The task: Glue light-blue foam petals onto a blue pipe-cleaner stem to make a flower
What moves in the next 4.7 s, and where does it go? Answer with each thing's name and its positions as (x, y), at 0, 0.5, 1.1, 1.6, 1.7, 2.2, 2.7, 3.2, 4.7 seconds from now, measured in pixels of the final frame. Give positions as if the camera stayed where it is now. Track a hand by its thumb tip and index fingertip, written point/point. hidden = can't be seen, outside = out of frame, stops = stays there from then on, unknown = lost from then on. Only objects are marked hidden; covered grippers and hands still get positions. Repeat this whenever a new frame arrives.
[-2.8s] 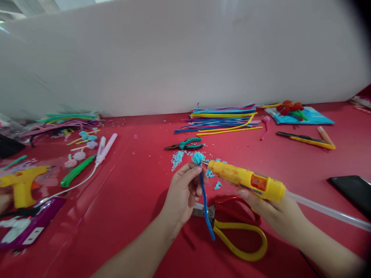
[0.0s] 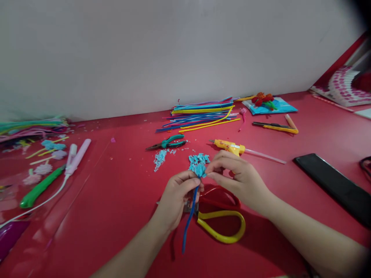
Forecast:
light-blue flower on blue pipe-cleaner stem: (199, 171) (201, 173) (196, 179) (197, 192) (197, 192) (197, 190) (196, 186) (196, 186) (183, 168)
light-blue foam petal: (204, 175) (205, 176) (206, 180) (210, 189) (210, 189) (209, 188) (208, 184) (208, 184) hidden
left hand: (200, 181)/(200, 188) (203, 185)/(203, 190) (193, 189)/(200, 186) (190, 195)/(202, 193) (191, 195)/(202, 193) (190, 193)/(199, 192) (188, 191)/(197, 191) (190, 191)/(199, 189) (184, 176)/(188, 178)
right hand: (211, 174)/(208, 177) (213, 176)/(210, 180) (211, 180)/(212, 186) (211, 192)/(213, 195) (210, 191)/(214, 196) (210, 191)/(212, 196) (210, 185)/(210, 191) (209, 188)/(209, 193) (227, 155)/(235, 160)

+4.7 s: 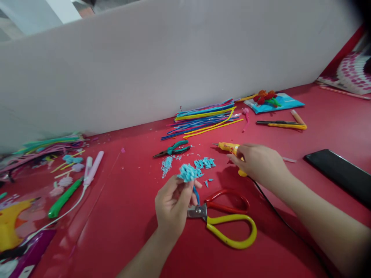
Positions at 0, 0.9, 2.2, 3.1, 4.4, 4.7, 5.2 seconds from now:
light-blue flower on blue pipe-cleaner stem: (188, 174) (183, 162) (181, 165) (180, 165) (186, 165) stops
yellow hot glue gun: (235, 150) (236, 147) (232, 181) (231, 182) (235, 153) stops
left hand: (190, 182)/(194, 183) (187, 171)/(187, 175) (186, 173)/(185, 181) (186, 172)/(184, 182) (190, 172)/(192, 178) stops
right hand: (231, 157)/(240, 162) (231, 164)/(224, 158) (217, 190)/(218, 189) (215, 191)/(218, 191) (231, 156)/(244, 162) (215, 178)/(211, 178) (210, 177)/(206, 179)

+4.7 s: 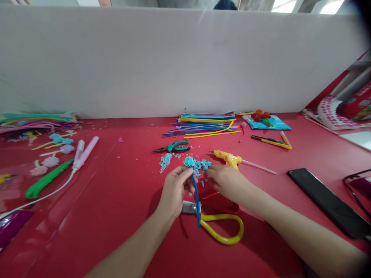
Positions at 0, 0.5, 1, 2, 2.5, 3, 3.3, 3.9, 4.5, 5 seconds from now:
light-blue flower on blue pipe-cleaner stem: (190, 163) (190, 163) (201, 172) (204, 173) (197, 186) stops
light-blue foam petal: hidden hidden (209, 176) (211, 175) (211, 186) stops
left hand: (193, 169)/(193, 176) (193, 170)/(193, 177) (203, 178)/(200, 186) (206, 183)/(203, 190) (193, 190)/(202, 189) (191, 191)/(201, 189) (193, 192)/(202, 191) (193, 191)/(203, 190) (196, 192)/(205, 190) (196, 192)/(206, 190)
right hand: (212, 179)/(208, 179) (207, 177)/(203, 179) (213, 175)/(210, 176) (218, 180)/(214, 178) (215, 188)/(216, 193) (213, 186)/(215, 191) (214, 185)/(216, 192) (213, 186)/(214, 190) (213, 186)/(216, 194) (213, 187)/(216, 193)

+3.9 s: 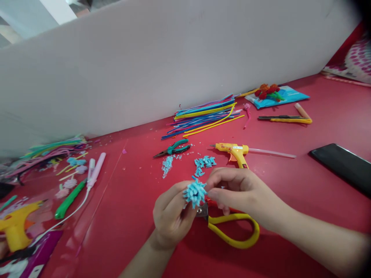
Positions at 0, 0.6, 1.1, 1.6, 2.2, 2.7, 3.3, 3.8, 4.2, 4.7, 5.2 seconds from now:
light-blue flower on blue pipe-cleaner stem: (195, 193) (197, 194) (197, 194) (197, 193) (192, 189) (182, 172) (183, 165) (178, 165) stops
yellow hot glue gun: (235, 151) (235, 151) (235, 151) (235, 151) (235, 151) (234, 151) (229, 136) (230, 168) (224, 173) (224, 176) (223, 176)
left hand: (191, 198)/(200, 196) (194, 199)/(203, 196) (195, 199)/(204, 196) (194, 198)/(203, 196) (190, 194)/(196, 190) (187, 179)/(190, 183) (189, 172)/(190, 176) (185, 171)/(184, 178) stops
right hand: (208, 193)/(210, 197) (208, 193)/(213, 202) (207, 194)/(213, 201) (208, 193)/(213, 200) (222, 160)/(232, 171) (233, 155)/(245, 163) (232, 146)/(228, 145) (217, 182)/(215, 179) (215, 183)/(217, 179) (215, 186)/(220, 185) (214, 184)/(222, 186)

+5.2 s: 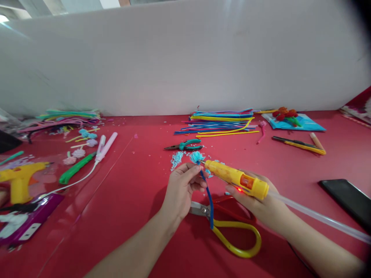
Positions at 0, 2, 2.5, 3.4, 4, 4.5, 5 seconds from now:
light-blue flower on blue pipe-cleaner stem: (197, 158) (194, 157) (198, 160) (211, 170) (215, 175) (215, 175) (209, 178)
yellow hot glue gun: (241, 180) (249, 156) (249, 160) stops
light-blue foam petal: hidden hidden hidden (219, 175) (220, 180) (222, 180) (223, 184)
left hand: (201, 167)/(200, 172) (199, 165)/(198, 167) (203, 168)/(201, 172) (213, 179)/(208, 185) (214, 184)/(211, 190) (215, 186)/(212, 193) (205, 188)/(213, 187)
right hand: (228, 186)/(234, 190) (244, 160)/(254, 172) (216, 177)/(212, 178) (227, 180)/(228, 183) (230, 186)/(228, 186) (230, 183)/(228, 185) (229, 189)/(229, 194)

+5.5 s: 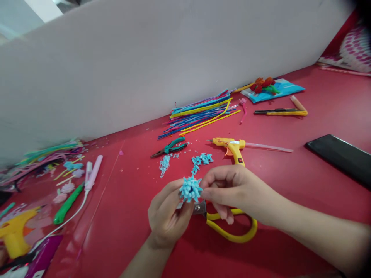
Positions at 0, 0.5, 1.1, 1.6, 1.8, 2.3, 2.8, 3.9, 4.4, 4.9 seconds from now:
light-blue flower on blue pipe-cleaner stem: (190, 189) (193, 192) (202, 185) (200, 181) (198, 177) (200, 178) (201, 177) (197, 173) (197, 174) (200, 175)
left hand: (187, 195)/(193, 192) (190, 197)/(196, 191) (195, 194)/(203, 185) (201, 190)/(197, 173) (197, 186)/(196, 172) (201, 185)/(194, 172) (200, 184)/(195, 173) (196, 180)/(190, 171) (197, 181)/(191, 172) (199, 183)/(194, 173)
right hand: (200, 193)/(203, 198) (206, 180)/(211, 190) (206, 197)/(198, 173) (211, 198)/(193, 177) (212, 173)/(208, 173) (209, 170)/(211, 176) (210, 171)/(212, 178) (210, 173)/(209, 179) (209, 174)/(208, 180) (209, 169)/(209, 172)

